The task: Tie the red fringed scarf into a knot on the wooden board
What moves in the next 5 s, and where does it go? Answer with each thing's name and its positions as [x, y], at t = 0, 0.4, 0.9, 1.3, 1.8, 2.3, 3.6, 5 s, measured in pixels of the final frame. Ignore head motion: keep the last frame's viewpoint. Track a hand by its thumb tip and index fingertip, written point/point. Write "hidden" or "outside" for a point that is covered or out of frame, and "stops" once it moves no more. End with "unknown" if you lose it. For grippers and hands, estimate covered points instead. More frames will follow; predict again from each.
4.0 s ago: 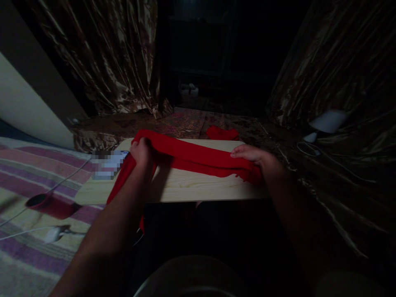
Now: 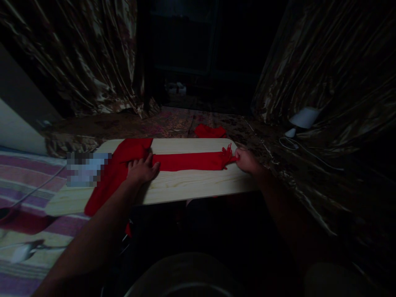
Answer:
red fringed scarf: [183, 162] [185, 164] [185, 165] [185, 166] [185, 165] [185, 165] [175, 166] [170, 165]
left hand: [159, 163]/[150, 154] [159, 163]/[150, 154] [159, 163]/[150, 154] [159, 163]/[150, 153] [160, 163]/[149, 153] [160, 163]/[150, 153] [109, 151]/[108, 153] unknown
right hand: [238, 160]/[235, 159] [236, 162]/[237, 165] [213, 168]/[210, 163] [214, 164]/[208, 164] [233, 167]/[227, 167] [206, 169]/[207, 161] [223, 171]/[227, 168] [222, 172]/[218, 176]

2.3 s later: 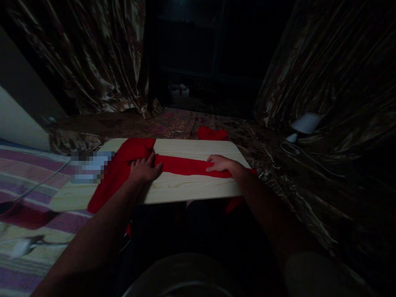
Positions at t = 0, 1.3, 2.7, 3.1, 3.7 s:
red fringed scarf: [187, 167] [177, 167] [172, 166] [171, 171] [181, 150]
left hand: [162, 163]/[152, 153] [113, 150]/[111, 152] unknown
right hand: [207, 171]/[208, 163] [224, 173]/[228, 170] [223, 175]/[219, 178] [226, 176]/[218, 175] [244, 158]/[237, 157]

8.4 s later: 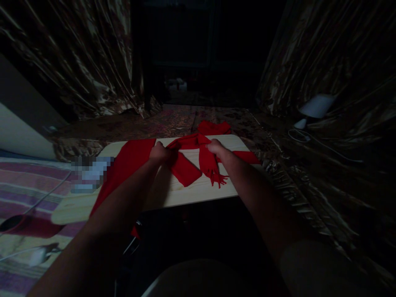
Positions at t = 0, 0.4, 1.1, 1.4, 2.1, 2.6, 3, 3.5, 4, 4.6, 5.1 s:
red fringed scarf: [199, 145] [203, 148] [203, 147] [205, 151] [200, 155] [202, 153] [190, 162] [190, 164] [188, 162] [192, 162] [188, 165]
left hand: [175, 150]/[166, 147] [182, 181]/[193, 164] unknown

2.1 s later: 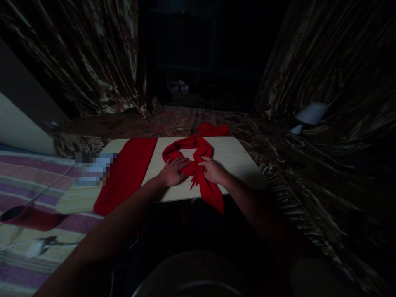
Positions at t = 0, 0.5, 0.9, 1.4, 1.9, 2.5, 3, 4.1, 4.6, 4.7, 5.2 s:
red fringed scarf: [200, 153] [202, 152] [190, 160] [191, 161] [189, 158] [192, 160] [188, 163] [180, 160] [185, 164] [183, 163] [187, 167]
left hand: [187, 174]/[191, 161] [187, 173]/[191, 161] [185, 173]/[191, 164] [185, 164]/[185, 156] [183, 161]/[186, 159] [191, 176]/[188, 162] [188, 163]/[185, 160] [180, 151]/[186, 150] [186, 169]/[189, 164] unknown
right hand: [206, 171]/[196, 165] [207, 154]/[206, 150] [194, 167]/[192, 158] [198, 195]/[206, 190] [172, 182]/[176, 183] [205, 161]/[204, 160] [200, 167]/[199, 163] [191, 174]/[189, 166] unknown

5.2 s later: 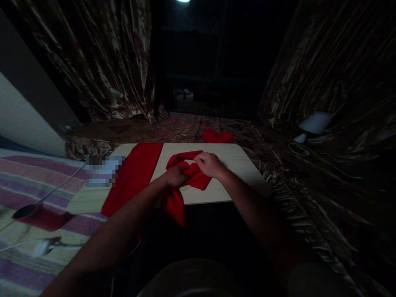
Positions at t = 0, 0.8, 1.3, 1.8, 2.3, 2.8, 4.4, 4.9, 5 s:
red fringed scarf: [191, 172] [193, 170] [189, 174] [197, 172] [192, 169] [193, 171] [202, 167] stops
left hand: [188, 178]/[190, 174] [192, 177]/[189, 166] [186, 187]/[184, 171] [195, 183]/[199, 172] [193, 168]/[192, 165] [189, 166]/[192, 165] [195, 184]/[195, 169] [181, 170]/[179, 168] [190, 178]/[185, 168]
right hand: [196, 160]/[192, 163] [193, 161]/[192, 162] [191, 169]/[189, 162] [199, 164]/[191, 161] [176, 197]/[178, 195] [209, 212]/[203, 205] [224, 158]/[224, 154] [228, 160]/[225, 159] [222, 161]/[219, 163]

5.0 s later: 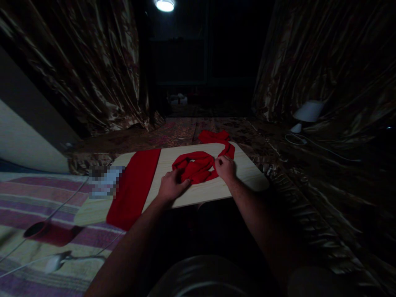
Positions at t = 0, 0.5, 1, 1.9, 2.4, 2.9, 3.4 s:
left hand: [189, 179]/[183, 171] [192, 182]/[185, 170] [190, 180]/[186, 174] [190, 181]/[189, 174] [194, 169]/[195, 159] [184, 173]/[184, 174] [182, 175]/[182, 176]
right hand: [218, 160]/[216, 161] [203, 182]/[206, 174] [191, 206]/[193, 200] unknown

